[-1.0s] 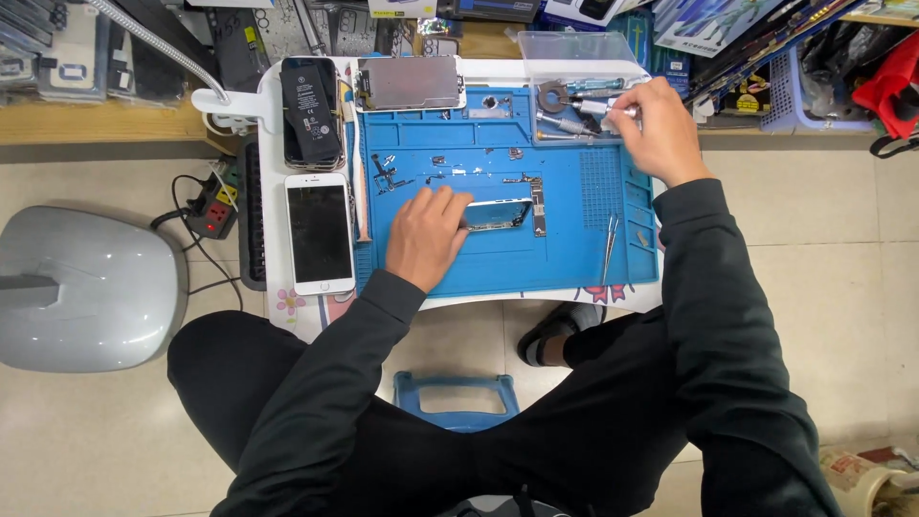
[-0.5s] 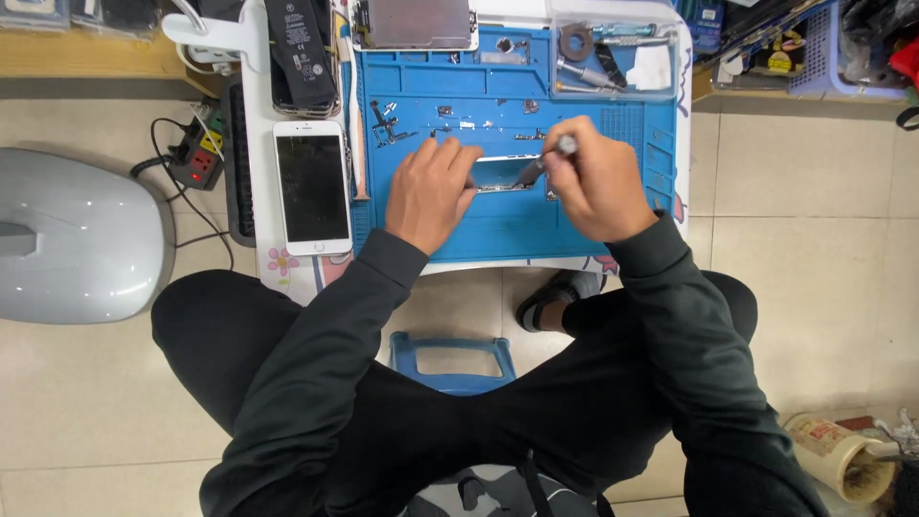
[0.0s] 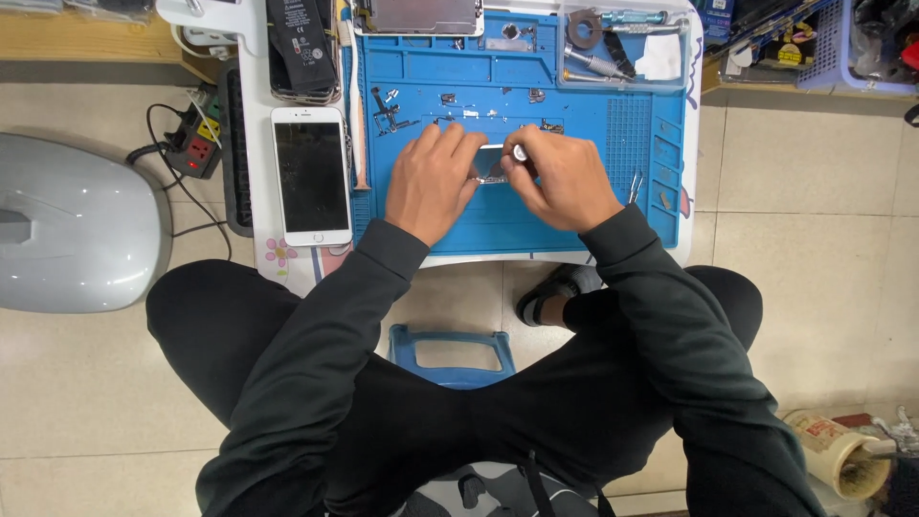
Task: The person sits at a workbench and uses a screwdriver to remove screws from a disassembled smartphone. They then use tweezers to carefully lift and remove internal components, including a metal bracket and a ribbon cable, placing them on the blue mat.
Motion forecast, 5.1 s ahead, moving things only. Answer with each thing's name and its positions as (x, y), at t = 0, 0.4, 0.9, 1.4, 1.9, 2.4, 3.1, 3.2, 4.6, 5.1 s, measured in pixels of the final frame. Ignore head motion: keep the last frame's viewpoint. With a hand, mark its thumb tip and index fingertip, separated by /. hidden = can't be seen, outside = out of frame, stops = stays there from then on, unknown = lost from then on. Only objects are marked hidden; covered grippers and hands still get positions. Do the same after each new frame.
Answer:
left hand: (469, 183)/(481, 145) (469, 183)/(480, 143) (469, 183)/(481, 143) (469, 184)/(482, 142) (469, 183)/(480, 145) (470, 180)/(477, 153) (469, 178)/(471, 148) (467, 178)/(470, 146) (462, 170)/(455, 155) (463, 173)/(457, 156)
right hand: (514, 155)/(510, 156) (510, 156)/(509, 155) (507, 156)/(509, 154) (507, 156)/(509, 156) (505, 160)/(505, 162) (486, 155)/(494, 160) (486, 146)/(487, 148) (486, 146)/(485, 150) (482, 141)/(479, 143) (486, 142)/(481, 143)

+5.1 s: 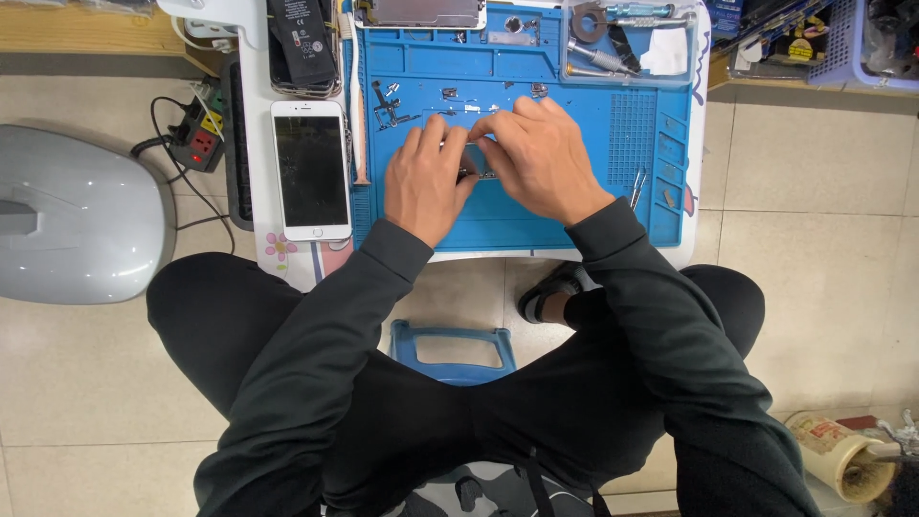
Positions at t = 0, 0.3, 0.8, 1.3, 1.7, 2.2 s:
silver precision screwdriver: hidden hidden (539, 131) (514, 188) (490, 196) (486, 187)
left hand: (465, 167)/(459, 149) (465, 167)/(458, 150) (464, 184)/(468, 135) (451, 177)/(471, 127) (441, 172)/(468, 130) (423, 165)/(465, 137)
right hand: (488, 135)/(483, 137) (489, 136)/(478, 136) (529, 121)/(531, 110) (504, 180)/(501, 173) (481, 191)/(479, 181) (482, 188)/(482, 183)

